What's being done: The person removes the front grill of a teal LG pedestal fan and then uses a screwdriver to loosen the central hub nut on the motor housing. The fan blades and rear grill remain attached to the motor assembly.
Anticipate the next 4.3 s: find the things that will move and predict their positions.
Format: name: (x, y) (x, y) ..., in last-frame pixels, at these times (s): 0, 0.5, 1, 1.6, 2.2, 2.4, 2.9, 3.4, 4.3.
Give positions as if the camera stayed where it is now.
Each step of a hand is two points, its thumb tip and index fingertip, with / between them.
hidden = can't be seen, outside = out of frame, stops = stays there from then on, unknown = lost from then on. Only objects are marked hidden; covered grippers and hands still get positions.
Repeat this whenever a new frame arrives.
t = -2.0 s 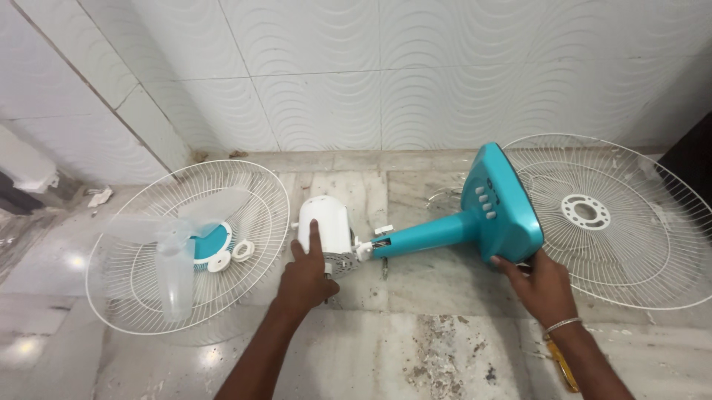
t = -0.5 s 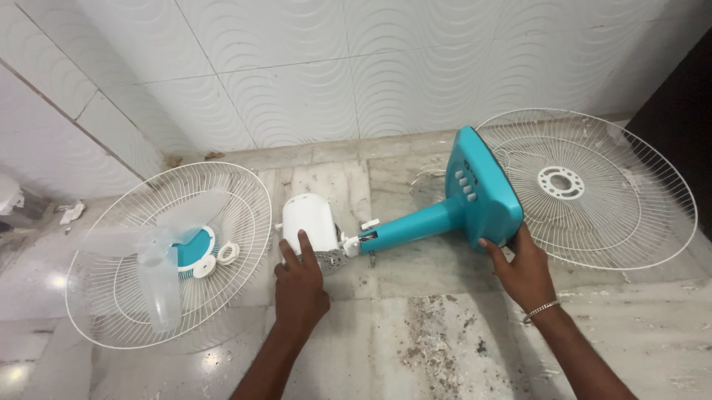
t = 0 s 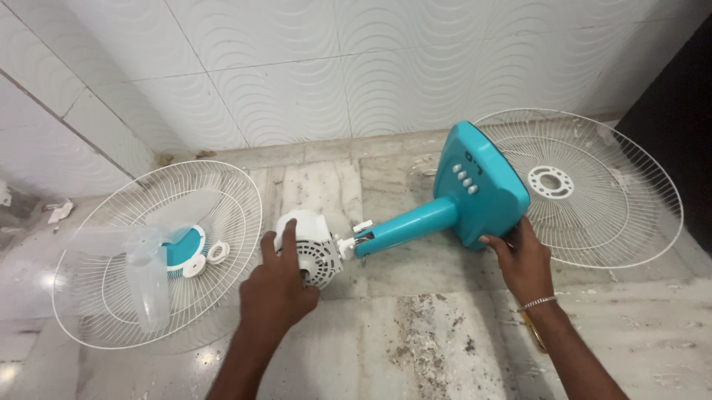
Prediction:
yellow-handled screwdriver: (533, 329) (533, 329) (533, 329) (533, 329) (533, 329) (533, 329) (533, 329) (533, 329) (470, 295)
left hand: (308, 293)/(293, 223) (302, 270)/(296, 228) (317, 335)/(326, 247) (326, 293)/(297, 231) (300, 227)/(275, 216) (305, 225)/(277, 215) (303, 231)/(259, 203) (263, 228)/(266, 194) (325, 273)/(276, 206)
right hand: (483, 238)/(505, 217) (482, 237)/(500, 218) (481, 236)/(498, 217) (482, 236)/(498, 221) (483, 239)/(500, 223) (483, 239)/(500, 224) (531, 256)/(535, 235) (554, 261)/(548, 248) (477, 308)/(473, 295)

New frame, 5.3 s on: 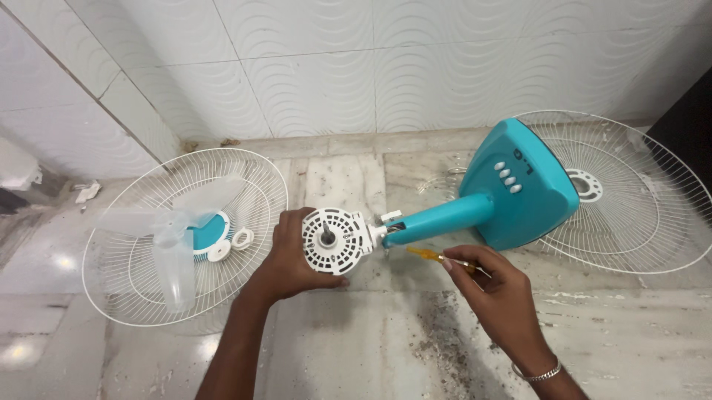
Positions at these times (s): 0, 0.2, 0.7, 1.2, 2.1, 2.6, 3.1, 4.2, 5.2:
yellow-handled screwdriver: (434, 257) (426, 255) (379, 239) (390, 225) (395, 242) (391, 241) (386, 239) (378, 246) (375, 247)
left hand: (344, 285)/(310, 211) (343, 292)/(310, 208) (343, 277)/(316, 211) (319, 229)/(319, 217) (331, 232)/(328, 217) (329, 231)/(325, 215) (329, 231)/(326, 215) (346, 276)/(327, 215) (344, 294)/(320, 212)
right hand: (451, 267)/(447, 255) (444, 264)/(444, 249) (387, 248)/(397, 232) (393, 240)/(401, 228) (384, 248)/(391, 232) (383, 252)/(387, 231) (384, 251)/(387, 226) (379, 257)/(385, 237) (374, 260)/(382, 242)

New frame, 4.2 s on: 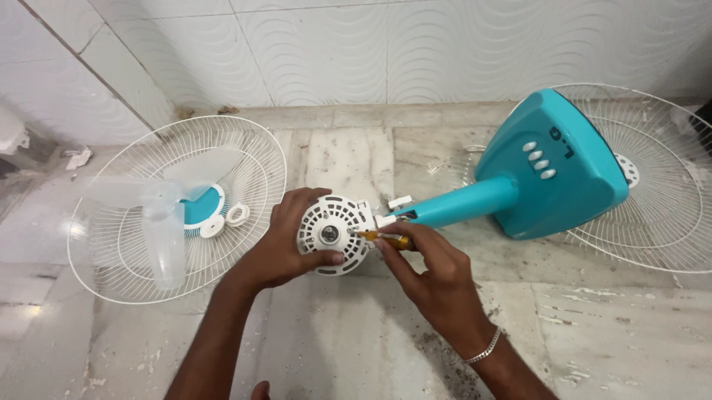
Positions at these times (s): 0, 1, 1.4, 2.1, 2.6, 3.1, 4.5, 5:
left hand: (344, 265)/(326, 196) (341, 284)/(318, 193) (336, 284)/(318, 197) (333, 286)/(313, 198) (329, 288)/(311, 199) (332, 290)/(312, 199) (339, 285)/(316, 197) (331, 283)/(318, 190)
right hand: (380, 248)/(389, 226) (375, 251)/(385, 231) (367, 250)/(376, 237) (373, 251)/(380, 237) (383, 250)/(384, 233) (368, 247)/(377, 224) (365, 246)/(376, 236) (372, 249)/(377, 234)

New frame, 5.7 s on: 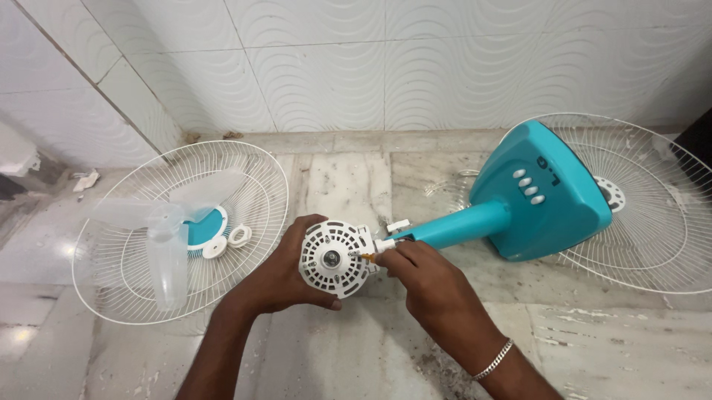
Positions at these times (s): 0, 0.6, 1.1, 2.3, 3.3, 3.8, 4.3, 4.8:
right hand: (406, 274)/(381, 259) (382, 286)/(373, 262) (365, 266)/(380, 250) (392, 272)/(383, 255) (373, 266)/(382, 252) (387, 278)/(367, 260) (399, 272)/(383, 255) (377, 267)/(380, 245)

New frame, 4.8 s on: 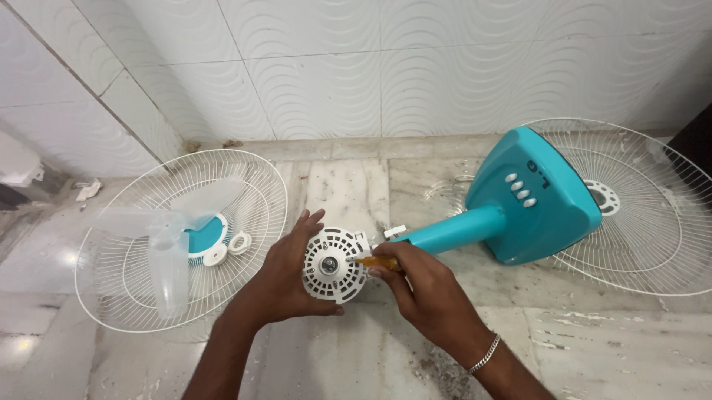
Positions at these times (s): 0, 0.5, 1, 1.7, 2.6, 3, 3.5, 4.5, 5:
yellow-handled screwdriver: (373, 261) (366, 264) (357, 262) (379, 256) (367, 260) (353, 244) (354, 255) (361, 257) (360, 256)
left hand: (342, 313)/(323, 215) (342, 315)/(324, 221) (341, 316)/(324, 218) (342, 316)/(321, 226) stops
right hand: (377, 273)/(380, 250) (387, 277)/(376, 262) (389, 287)/(362, 267) (381, 264)/(387, 246) (386, 269)/(378, 257) (374, 265)/(361, 259) (364, 276)/(343, 245) (364, 264)/(378, 256) (363, 263)/(376, 256)

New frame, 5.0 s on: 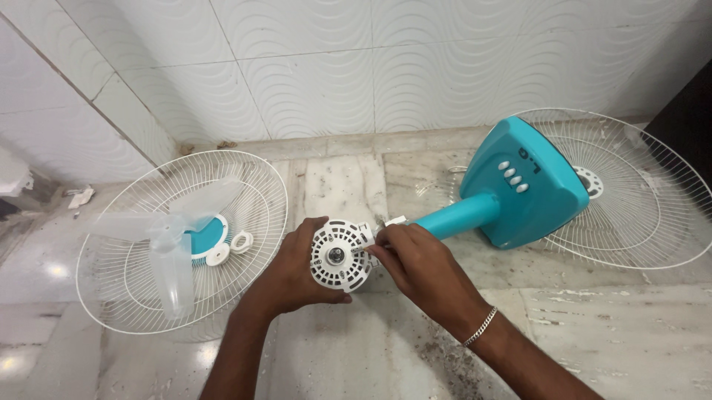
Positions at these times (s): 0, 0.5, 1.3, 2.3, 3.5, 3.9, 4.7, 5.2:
yellow-handled screwdriver: (368, 247) (354, 248) hidden (372, 244) (392, 243) (386, 252) (363, 250) (358, 244)
right hand: (372, 253)/(383, 246) (350, 248)/(376, 240) (368, 259)/(355, 249) (361, 250)/(376, 246) (387, 253)/(395, 234) (394, 260)/(392, 246) (364, 251)/(370, 240) (369, 247)/(363, 239)

